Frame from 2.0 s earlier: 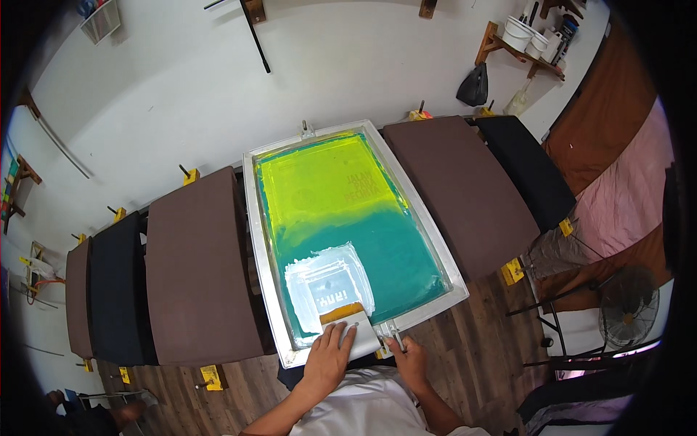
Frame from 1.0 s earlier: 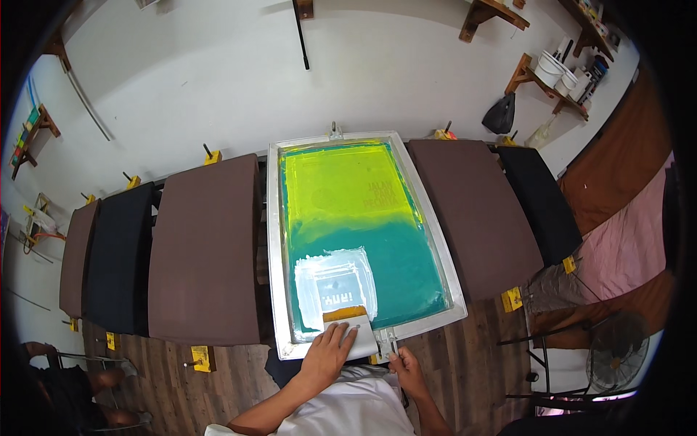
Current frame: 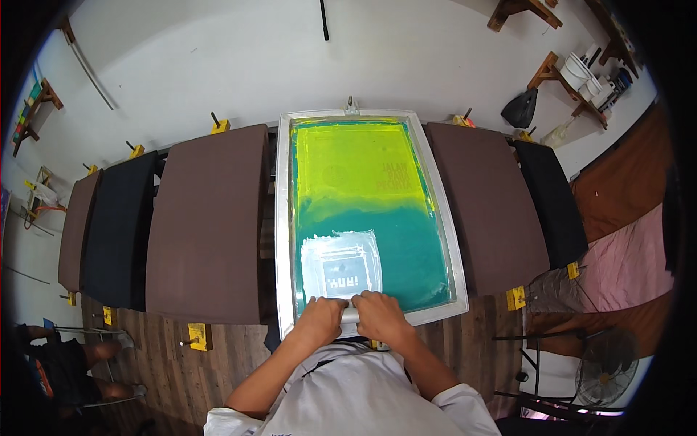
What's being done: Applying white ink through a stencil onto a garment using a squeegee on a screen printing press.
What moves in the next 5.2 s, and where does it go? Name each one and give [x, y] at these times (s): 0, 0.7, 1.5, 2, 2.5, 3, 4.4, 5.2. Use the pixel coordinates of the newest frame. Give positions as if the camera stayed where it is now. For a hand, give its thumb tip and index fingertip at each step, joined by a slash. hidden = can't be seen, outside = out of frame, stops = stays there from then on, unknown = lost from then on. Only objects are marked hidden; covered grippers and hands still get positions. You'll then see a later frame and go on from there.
small metal-handled squeegee with amber blade: [350, 314] [348, 314] [342, 315] [342, 291] [348, 273] [350, 304] [340, 286] [341, 289]
left hand: [333, 319]/[344, 304] [333, 331]/[343, 305] [329, 328]/[340, 303] [328, 301]/[338, 282] [332, 279]/[340, 268] [334, 317]/[343, 296] [322, 307]/[335, 278] [322, 316]/[335, 284]
right hand: [365, 320]/[359, 306] [363, 326]/[355, 307] [358, 318]/[350, 304] [354, 298]/[347, 280] [361, 276]/[352, 261] [366, 310]/[354, 294] [352, 296]/[343, 277] [352, 300]/[345, 282]

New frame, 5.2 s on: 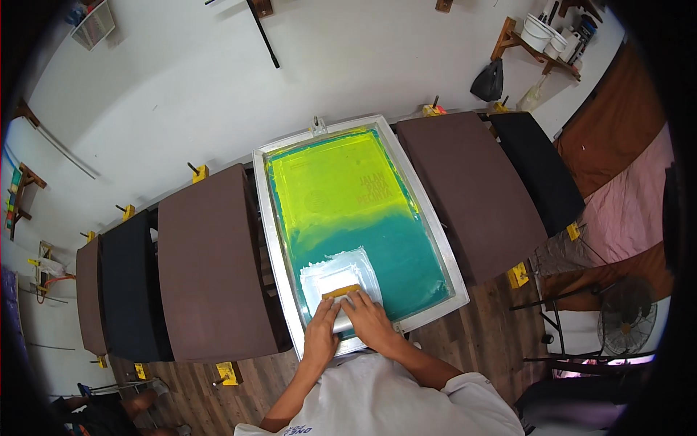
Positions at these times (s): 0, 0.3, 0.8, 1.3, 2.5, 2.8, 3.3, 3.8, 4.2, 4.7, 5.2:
small metal-handled squeegee with amber blade: [344, 307] [346, 312] [347, 315] [348, 317] [357, 330] [356, 335] [336, 282] [356, 332] [338, 281] [358, 332] [349, 307]
left hand: [332, 334]/[338, 304] [334, 338]/[340, 308] [335, 342]/[340, 313] [337, 344]/[342, 314] [344, 353]/[350, 326] [344, 354]/[350, 328] [322, 296]/[332, 274] [341, 351]/[349, 323] [324, 297]/[333, 274] [342, 344]/[351, 320] [334, 325]/[340, 299]
right hand: [357, 315]/[347, 300] [359, 318]/[347, 303] [362, 326]/[347, 309] [364, 327]/[350, 310] [375, 341]/[358, 323] [374, 346]/[358, 328] [355, 281]/[338, 272] [372, 338]/[358, 324] [355, 281]/[339, 275] [374, 334]/[359, 320] [366, 313]/[350, 297]

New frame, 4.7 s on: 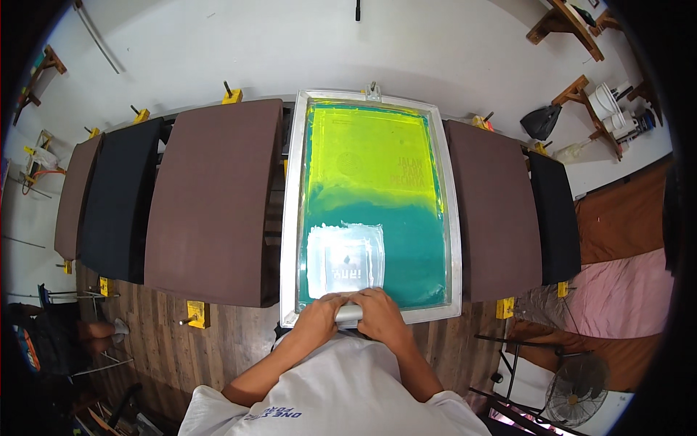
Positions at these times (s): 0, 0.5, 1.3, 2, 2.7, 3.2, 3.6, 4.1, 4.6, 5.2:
small metal-handled squeegee with amber blade: [348, 310] [348, 282] [346, 280] [349, 287] [356, 309] [352, 302] [353, 267] [352, 280] [356, 267] [356, 247]
left hand: [329, 317]/[346, 295] [327, 295]/[343, 271] [328, 287]/[343, 270] [333, 300]/[345, 277] [340, 316]/[350, 296] [337, 320]/[346, 293] [335, 270]/[345, 259] [335, 285]/[347, 271] [338, 272]/[350, 260] [338, 256]/[348, 245]
right hand: [363, 316]/[353, 298] [362, 293]/[352, 272] [359, 288]/[352, 272] [364, 305]/[354, 282] [372, 323]/[359, 300] [369, 318]/[355, 293] [364, 272]/[353, 257] [364, 290]/[353, 272] [368, 272]/[358, 258] [368, 253]/[358, 240]

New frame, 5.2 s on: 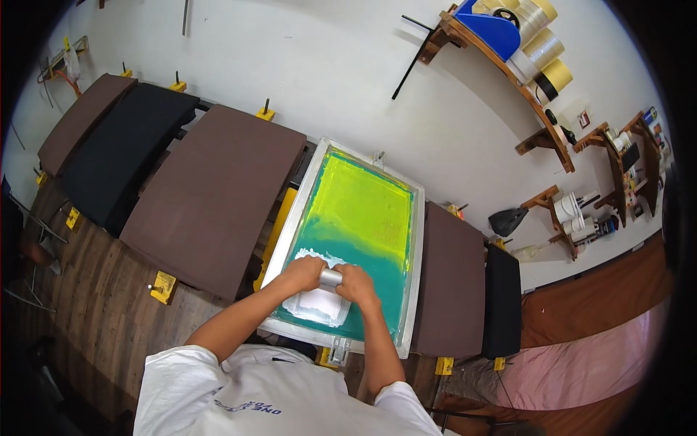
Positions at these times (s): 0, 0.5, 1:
small metal-handled squeegee with amber blade: [331, 278] [329, 281] [319, 306]
left hand: [314, 281]/[324, 274] [308, 281]/[323, 275] [299, 306]/[318, 295]
right hand: [341, 285]/[334, 273] [337, 288]/[331, 274] [328, 313]/[325, 297]

